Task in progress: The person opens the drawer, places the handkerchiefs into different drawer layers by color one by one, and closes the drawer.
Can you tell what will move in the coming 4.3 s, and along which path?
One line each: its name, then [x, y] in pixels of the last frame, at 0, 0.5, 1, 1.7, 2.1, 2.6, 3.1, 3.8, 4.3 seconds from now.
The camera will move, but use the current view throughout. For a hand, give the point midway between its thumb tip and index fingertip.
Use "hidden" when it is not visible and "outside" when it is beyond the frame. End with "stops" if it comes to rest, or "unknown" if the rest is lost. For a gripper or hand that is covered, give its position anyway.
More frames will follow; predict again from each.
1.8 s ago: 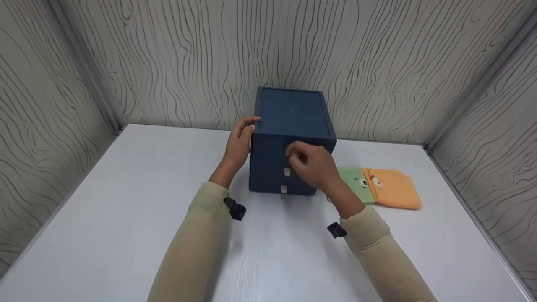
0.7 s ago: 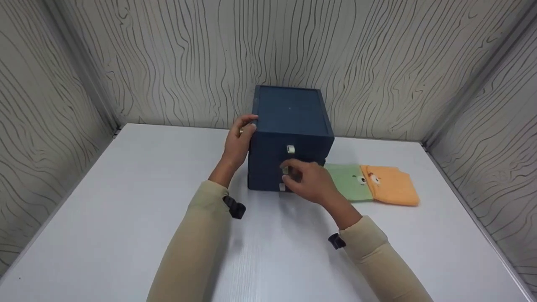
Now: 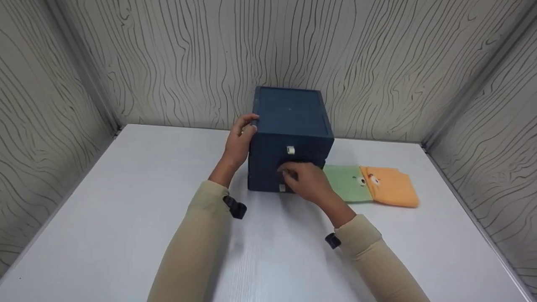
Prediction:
right hand: [287, 181] [289, 182] [289, 183] [289, 186] [290, 189] [290, 192] [290, 197] [289, 200] [290, 205]

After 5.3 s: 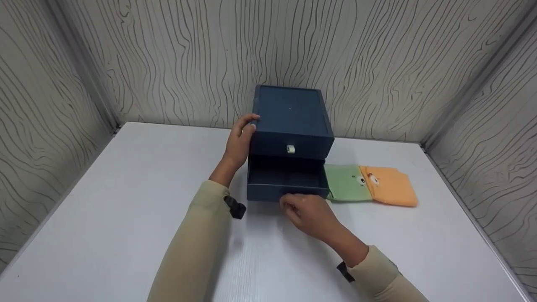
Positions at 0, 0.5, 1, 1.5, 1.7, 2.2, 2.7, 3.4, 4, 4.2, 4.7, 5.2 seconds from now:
dark blue plastic drawer: [287, 179] [287, 182] [288, 185] [287, 188] [287, 189] [287, 191] [287, 193] stops
right hand: [289, 214] [289, 220] [290, 226] [290, 232] [289, 234] [288, 238] [289, 243] [291, 247] [287, 263] [287, 273] [300, 269] [315, 242]

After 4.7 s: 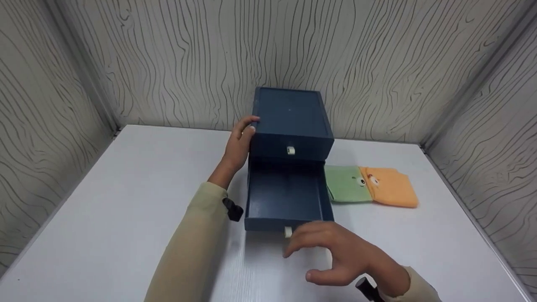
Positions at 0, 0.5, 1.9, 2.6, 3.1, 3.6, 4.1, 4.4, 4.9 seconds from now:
right hand: [301, 271] [315, 243] [342, 203] [339, 202] [339, 203] [339, 205] [342, 204] [340, 195] [335, 193]

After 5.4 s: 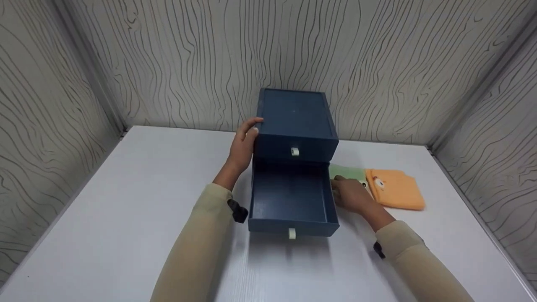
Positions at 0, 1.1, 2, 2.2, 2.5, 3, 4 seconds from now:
right hand: [335, 196] [335, 205] [343, 193] [346, 192] [349, 194] [360, 186] [371, 177]

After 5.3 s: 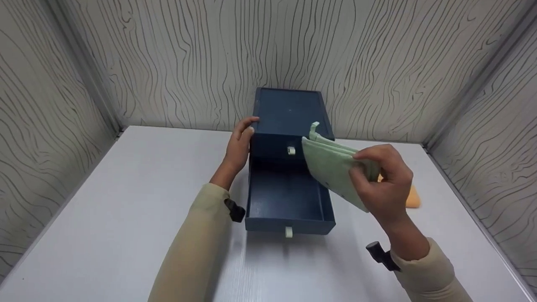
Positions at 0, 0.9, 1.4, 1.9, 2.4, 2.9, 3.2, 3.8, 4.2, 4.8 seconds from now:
green folded handkerchief: [338, 170] [307, 169] [292, 179] [288, 191] [284, 199] [282, 193] [286, 180] [284, 178] [289, 183] [293, 189]
right hand: [365, 168] [319, 168] [302, 178] [300, 189] [293, 199] [292, 191] [297, 181] [288, 193] [289, 204] [292, 205]

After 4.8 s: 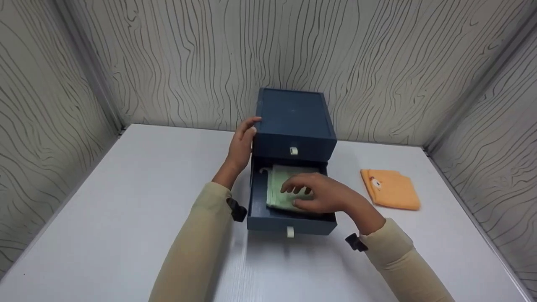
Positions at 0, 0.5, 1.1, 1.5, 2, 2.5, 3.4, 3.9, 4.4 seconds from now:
right hand: [293, 205] [300, 209] [306, 231] [303, 248] [296, 254] [294, 255] [294, 248] [294, 243] [294, 237]

